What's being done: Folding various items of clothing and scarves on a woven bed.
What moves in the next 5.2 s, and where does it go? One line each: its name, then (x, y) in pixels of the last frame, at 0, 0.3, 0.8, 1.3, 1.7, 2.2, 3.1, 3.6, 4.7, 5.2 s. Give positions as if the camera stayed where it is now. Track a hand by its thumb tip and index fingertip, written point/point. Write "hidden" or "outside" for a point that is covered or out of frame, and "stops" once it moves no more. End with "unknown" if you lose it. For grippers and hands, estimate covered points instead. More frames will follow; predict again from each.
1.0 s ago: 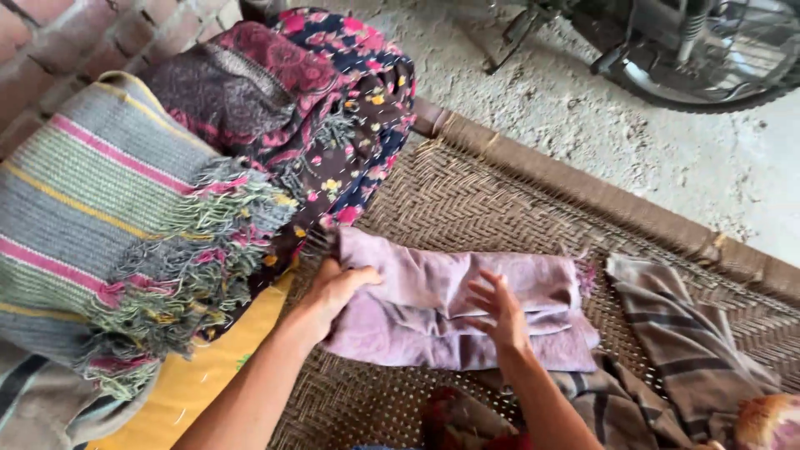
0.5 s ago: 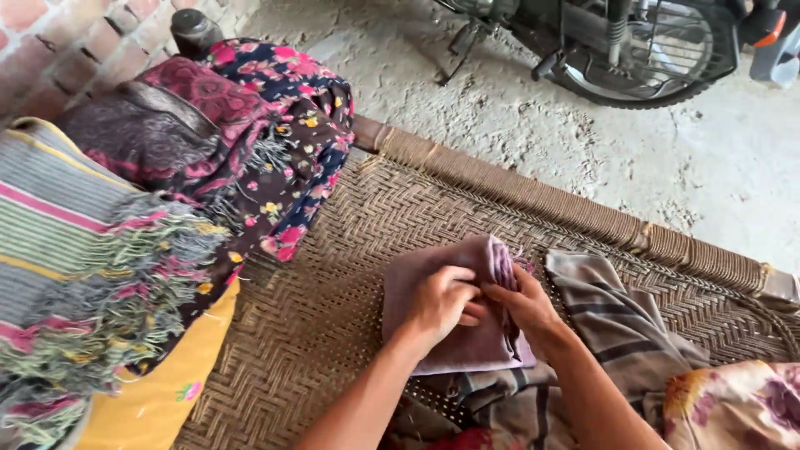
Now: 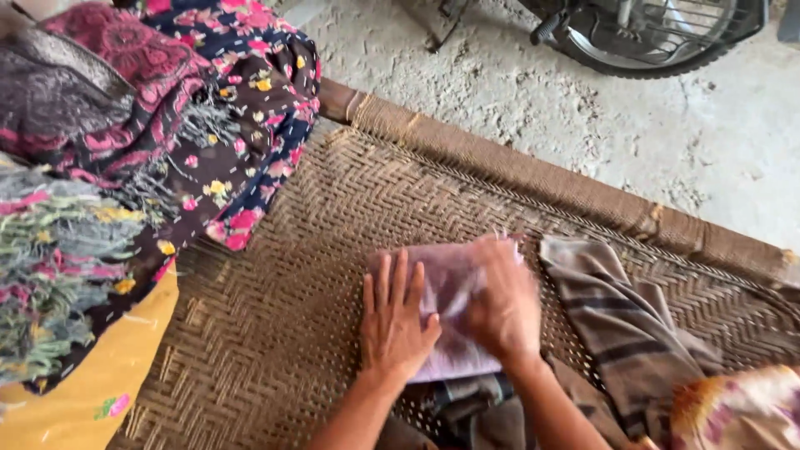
lilac patterned scarf: (448, 309) (443, 308) (444, 303) (456, 309) (346, 307) (169, 318) outside outside outside outside
left hand: (445, 314)/(420, 256) (443, 304)/(422, 255) (442, 296)/(373, 257) (438, 293)/(398, 261) (327, 305)/(308, 237) outside/(97, 276) outside outside outside outside
right hand: (480, 279)/(483, 250) (442, 310)/(452, 256) (448, 309)/(470, 250) (461, 314)/(482, 235) (380, 308)/(369, 241) (205, 263)/(258, 186) (113, 286)/(99, 160) outside outside outside

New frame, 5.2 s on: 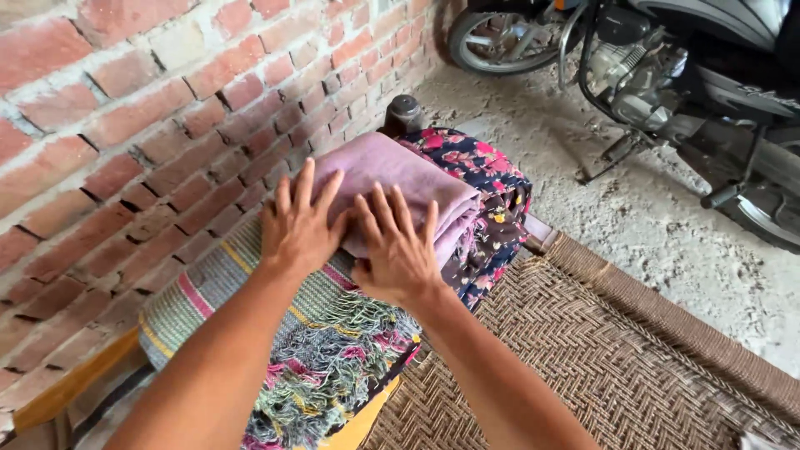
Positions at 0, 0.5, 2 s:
lilac patterned scarf: (390, 190) (396, 195) (409, 198)
right hand: (363, 269)/(363, 195) (389, 262)/(389, 211) (370, 231)/(403, 190)

